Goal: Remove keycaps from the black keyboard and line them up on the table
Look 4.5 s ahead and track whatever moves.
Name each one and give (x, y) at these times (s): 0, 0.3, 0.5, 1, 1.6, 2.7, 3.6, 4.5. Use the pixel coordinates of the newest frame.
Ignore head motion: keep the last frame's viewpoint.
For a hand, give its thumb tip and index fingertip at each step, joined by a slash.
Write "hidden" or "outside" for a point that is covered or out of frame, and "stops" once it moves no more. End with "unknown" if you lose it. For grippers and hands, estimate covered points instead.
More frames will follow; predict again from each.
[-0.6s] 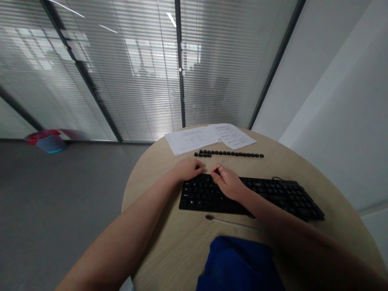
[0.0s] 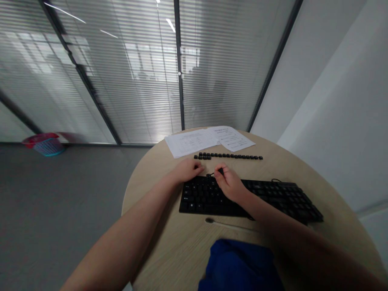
black keycap: (209, 175) (208, 170) (208, 167) (202, 160) (209, 170) (216, 159) stops
left hand: (204, 169)/(199, 174) (208, 169)/(203, 173) (208, 169)/(203, 173) (202, 162)/(199, 164) (209, 171)/(207, 172) (205, 172)/(203, 175) stops
right hand: (215, 172)/(215, 174) (214, 174)/(212, 174) (212, 177)/(212, 178) (219, 167)/(219, 172) (212, 174)/(211, 170) (217, 162)/(217, 159) (214, 160)/(213, 158) (216, 148)/(216, 151)

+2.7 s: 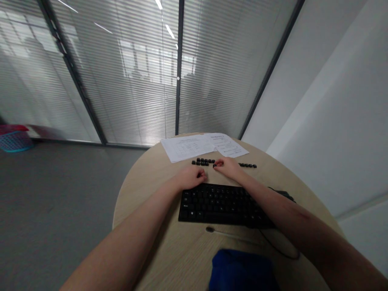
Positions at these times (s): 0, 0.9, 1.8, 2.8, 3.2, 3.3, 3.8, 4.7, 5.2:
right hand: (215, 168)/(215, 165) (212, 166)/(211, 164) (216, 155)/(215, 158) (229, 172)/(226, 179) (220, 175)/(220, 180) (219, 175)/(219, 180) (217, 179)/(217, 184) (219, 181)/(218, 185) (225, 177)/(223, 179)

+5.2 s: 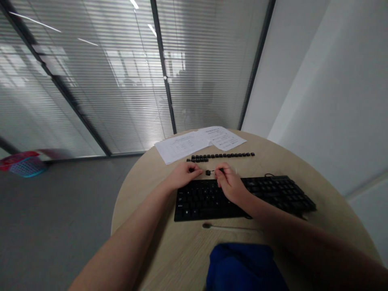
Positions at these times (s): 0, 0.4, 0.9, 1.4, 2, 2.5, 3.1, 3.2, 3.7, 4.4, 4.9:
keycap puller: (220, 171) (215, 175) (214, 176) (216, 172) (217, 179) hidden hidden hidden hidden hidden (233, 157)
black keycap: (208, 172) (205, 170) (202, 170) (203, 166) (209, 176) (214, 171) (211, 160) stops
left hand: (202, 172)/(198, 177) (204, 171)/(201, 174) (201, 171)/(198, 173) (201, 168)/(198, 169) (207, 178)/(205, 179) (201, 173)/(199, 177) (195, 180)/(195, 183) (196, 179)/(194, 183) (197, 178)/(194, 183) stops
right hand: (217, 172)/(216, 174) (213, 178)/(210, 178) (211, 178)/(209, 180) (217, 172)/(213, 175) (210, 180)/(209, 177) (216, 173)/(214, 170) (211, 161)/(210, 158) (212, 161)/(210, 157) (210, 161)/(210, 159) (211, 161)/(212, 159) (237, 141)/(227, 154)

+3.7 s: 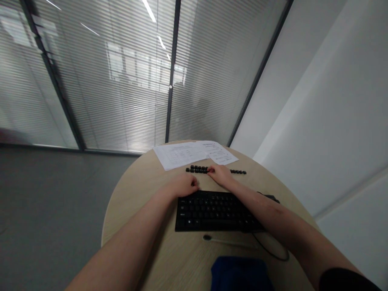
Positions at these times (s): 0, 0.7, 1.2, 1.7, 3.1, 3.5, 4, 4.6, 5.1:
keycap puller: hidden hidden (236, 172) (225, 183) (222, 186) (221, 187) (221, 187) (226, 184) (225, 187)
left hand: (198, 188)/(194, 192) (199, 188)/(194, 191) (200, 187)/(194, 192) (203, 191)/(195, 193) (203, 191)/(196, 194) (203, 191)/(196, 194) (203, 190)/(195, 193) (202, 190)/(196, 193) (212, 182)/(207, 186)
right hand: (209, 173)/(208, 171) (210, 173)/(210, 172) (242, 158)/(230, 168) (226, 176)/(223, 182) (218, 189)/(216, 191) (217, 191)/(216, 192) (217, 191)/(216, 192) (225, 183)/(223, 185) (222, 190)/(219, 189)

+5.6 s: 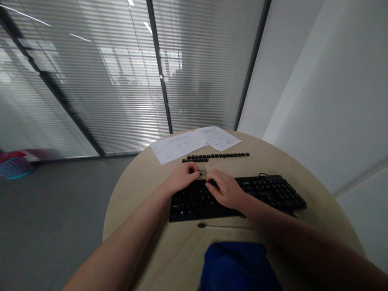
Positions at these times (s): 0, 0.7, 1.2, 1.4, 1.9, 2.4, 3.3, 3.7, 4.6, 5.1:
keycap puller: (212, 182) (214, 179) (216, 178) (216, 180) hidden hidden hidden (227, 158) (227, 168) (221, 172)
black keycap: (201, 172) (201, 173) (205, 176) (205, 177) (215, 169) (212, 162) stops
left hand: (199, 174)/(197, 175) (201, 174)/(197, 176) (204, 178)/(200, 178) (204, 178)/(200, 179) (194, 171)/(192, 174) (192, 179)/(188, 184) (192, 180)/(188, 184) (192, 179)/(188, 184) (196, 177)/(191, 182) (199, 178)/(193, 183)
right hand: (208, 185)/(207, 184) (220, 171)/(216, 176) (210, 179)/(209, 177) (207, 182)/(208, 178) (216, 173)/(216, 170) (214, 164)/(214, 161) (212, 162)/(210, 157) (225, 147)/(220, 153) (224, 166)/(223, 169) (219, 170)/(219, 175)

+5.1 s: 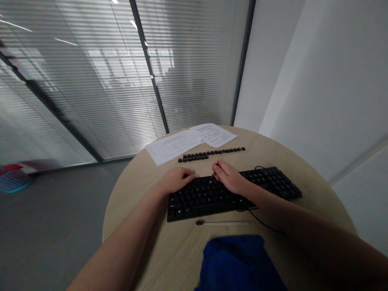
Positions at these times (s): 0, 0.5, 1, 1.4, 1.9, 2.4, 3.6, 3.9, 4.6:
keycap puller: (216, 169) (214, 169) (214, 170) (214, 171) (213, 173) (220, 167) (212, 178) (219, 170) (219, 176)
black keycap: hidden hidden hidden hidden hidden (211, 175) (200, 171) (196, 167) (204, 171)
left hand: (196, 176)/(190, 182) (196, 176)/(190, 181) (195, 176)/(190, 181) (195, 176)/(190, 182) (195, 176)/(190, 182) (194, 176)/(190, 182) (200, 172)/(197, 176) (196, 166)/(192, 171) (204, 173)/(201, 175)
right hand: (214, 167)/(214, 172) (212, 169)/(213, 173) (212, 171)/(212, 175) (210, 174)/(210, 176) (210, 176)/(210, 177) (219, 166)/(217, 169) (209, 182)/(208, 181) (216, 172)/(214, 172) (213, 175)/(209, 168)

